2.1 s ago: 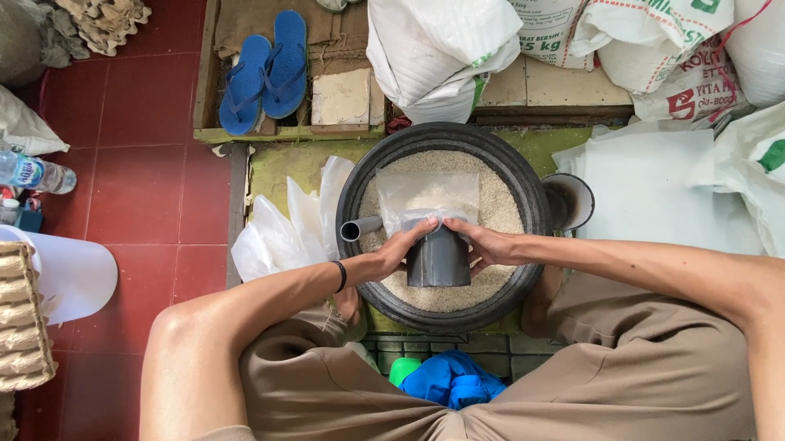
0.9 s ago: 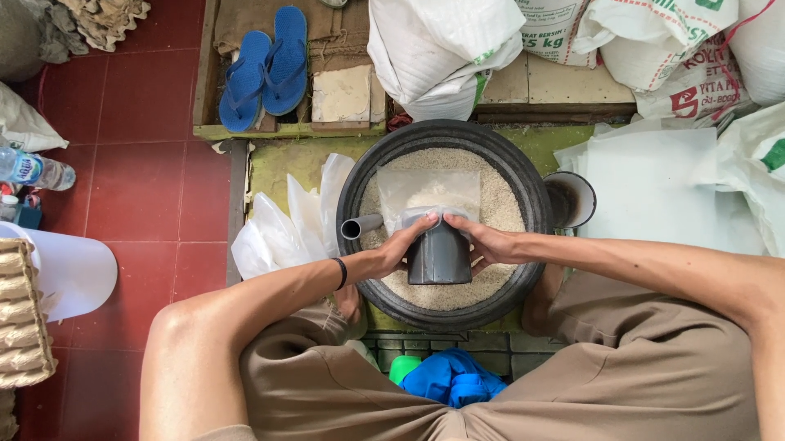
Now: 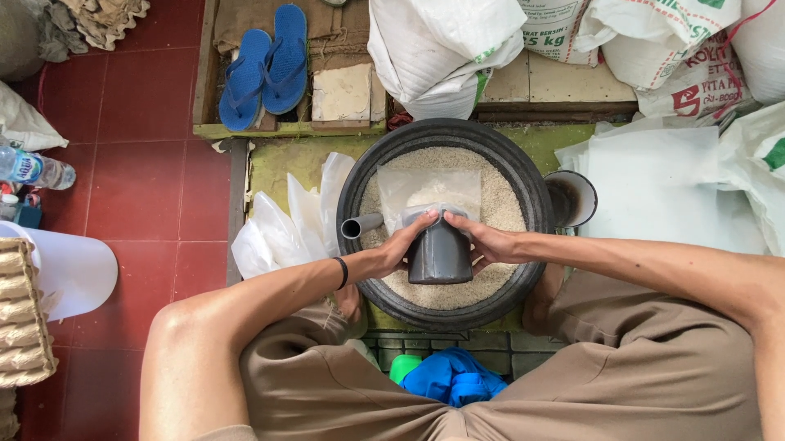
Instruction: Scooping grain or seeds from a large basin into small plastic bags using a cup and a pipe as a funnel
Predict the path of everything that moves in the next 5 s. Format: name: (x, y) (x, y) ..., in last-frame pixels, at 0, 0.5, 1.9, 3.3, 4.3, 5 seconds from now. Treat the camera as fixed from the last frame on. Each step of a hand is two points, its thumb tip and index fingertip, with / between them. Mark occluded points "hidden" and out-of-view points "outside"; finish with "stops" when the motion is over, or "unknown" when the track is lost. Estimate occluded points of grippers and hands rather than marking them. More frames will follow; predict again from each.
dark gray metal measuring cup: (439, 247) (439, 247) (440, 247) (446, 243) (467, 246) (482, 234)
left hand: (440, 204)/(426, 227) (440, 204)/(426, 227) (434, 198)/(424, 227) (429, 209)/(425, 236) (423, 234)/(431, 259) (433, 234)/(422, 256)
right hand: (450, 211)/(442, 236) (450, 209)/(442, 236) (443, 220)/(445, 242) (446, 204)/(451, 231) (472, 211)/(465, 238) (500, 198)/(480, 221)

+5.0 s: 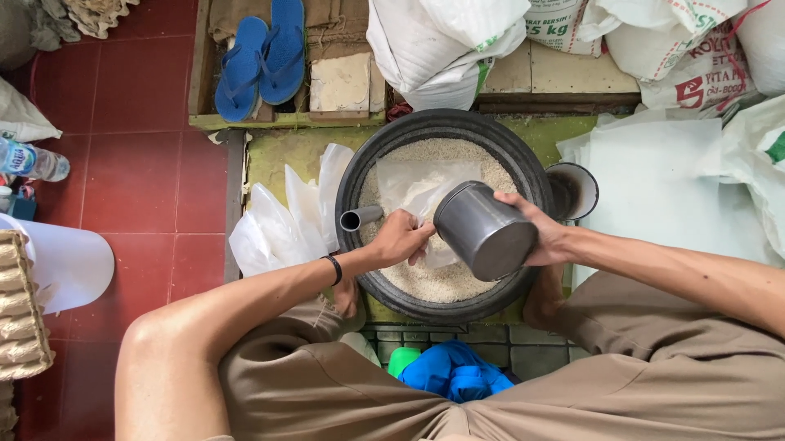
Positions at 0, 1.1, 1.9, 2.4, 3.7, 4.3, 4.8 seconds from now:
dark gray metal measuring cup: (483, 230) (447, 184) (452, 198) (453, 190) (455, 187) (452, 185) (487, 121)
clear plastic bag with rice: (423, 196) (436, 237) (421, 216) (409, 209) (420, 218) (427, 228) (432, 214)
left hand: (434, 231)/(422, 253) (416, 213)/(427, 230) (409, 198)/(410, 220) (412, 201)/(412, 220) (409, 201)/(418, 219) (431, 226)/(426, 228) (418, 218)/(417, 229)
right hand: (502, 193)/(481, 217) (485, 161)/(464, 180) (466, 185)/(480, 192) (494, 147)/(467, 185) (485, 150)/(480, 185) (497, 144)/(468, 186) (543, 78)/(512, 113)

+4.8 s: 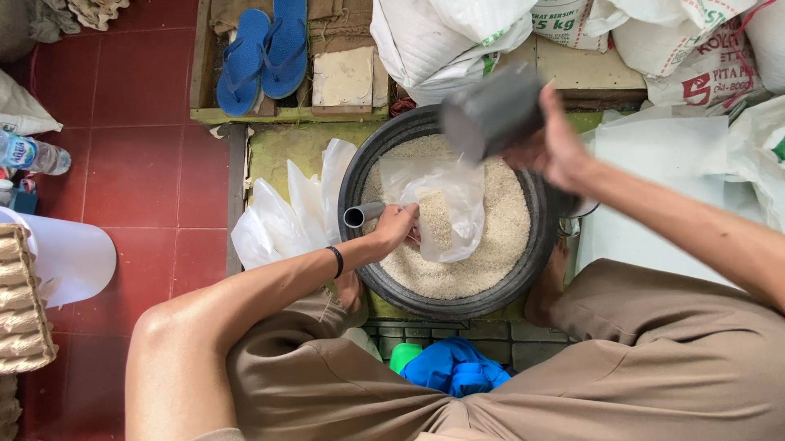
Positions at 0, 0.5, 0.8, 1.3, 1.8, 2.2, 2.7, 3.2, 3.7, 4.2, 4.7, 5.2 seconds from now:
dark gray metal measuring cup: (493, 113) (582, 110) (577, 118) (580, 134) stops
clear plastic bag with rice: (434, 208) (440, 206) (443, 204) (442, 208) (437, 202) (447, 190) (453, 153) (448, 153) (442, 152) (439, 158) (438, 161) (431, 167)
left hand: (420, 212)/(418, 223) (417, 214)/(419, 236) (422, 218)/(420, 229) (421, 233)/(418, 231) (417, 242)/(411, 243) (412, 231)/(405, 239) (378, 175)/(368, 201) (392, 166)/(369, 184) (360, 153)/(383, 159) (350, 152)/(359, 174) (345, 150)/(352, 172) (345, 162)/(349, 153)
right hand: (549, 69)/(516, 106) (572, 117)/(595, 139) (559, 133)/(578, 147) (565, 146)/(591, 149) (477, 208)/(496, 218) (507, 181)/(526, 187) (539, 120)/(557, 142) (512, 118)/(522, 105) (518, 143)/(493, 143) (522, 132)/(495, 134) (523, 118)/(495, 127) (514, 132)/(478, 113)

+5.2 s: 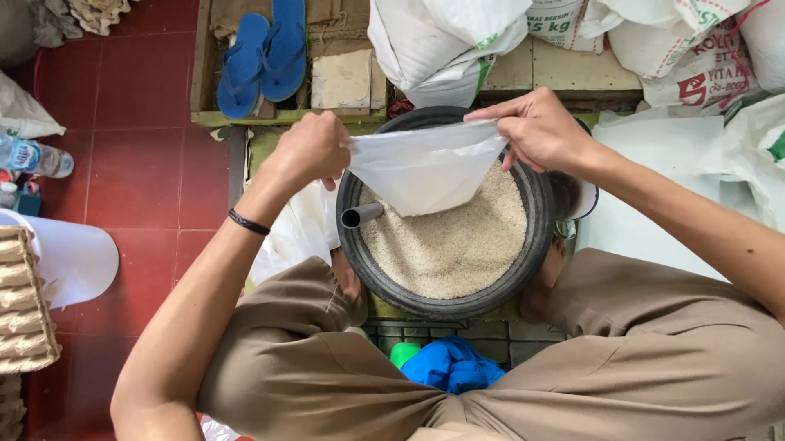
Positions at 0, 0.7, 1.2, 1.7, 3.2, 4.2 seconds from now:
clear plastic bag with rice: (424, 165) (423, 170) (432, 158) (423, 158) (453, 149) (446, 142)
left hand: (340, 160)/(344, 152) (329, 162)/(334, 179) (358, 137)/(372, 144) (331, 124)/(344, 129) (395, 168)/(395, 160) (391, 172)/(388, 158)
right hand: (505, 130)/(470, 112) (498, 128)/(455, 129) (527, 119)/(493, 127) (527, 109)/(497, 104) (508, 161)/(513, 160) (503, 162)/(507, 162)

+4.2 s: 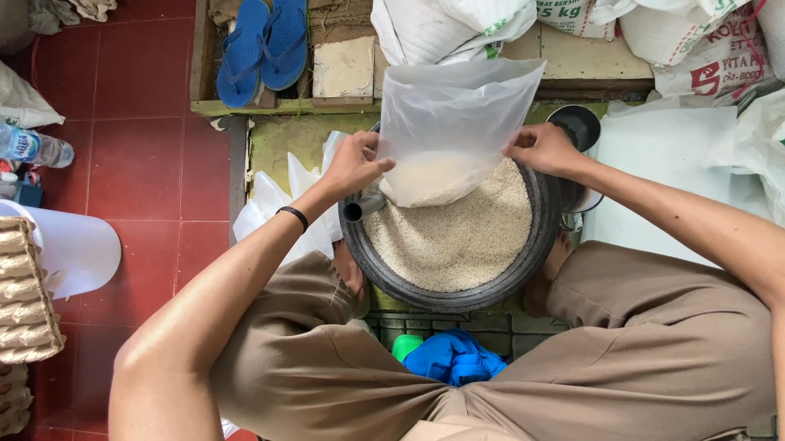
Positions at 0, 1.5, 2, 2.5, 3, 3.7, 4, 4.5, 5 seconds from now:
clear plastic bag with rice: (449, 135) (451, 143) (455, 126) (454, 126) (454, 127) (453, 129) (452, 131) (445, 129) (448, 153)
left hand: (392, 166)/(390, 152) (392, 136)/(392, 137) (381, 90)/(383, 88) (384, 92)/(396, 71) (381, 88)/(373, 93) (359, 117)/(359, 90) (397, 177)/(403, 148) (392, 140)/(398, 157) (396, 155)/(392, 171)
right hand: (507, 154)/(511, 154) (521, 130)/(521, 139) (537, 77)/(529, 83) (552, 57)/(545, 63) (544, 59)/(537, 67) (544, 90)/(538, 104) (498, 155)/(499, 138) (499, 132)/(498, 146) (511, 145)/(511, 151)

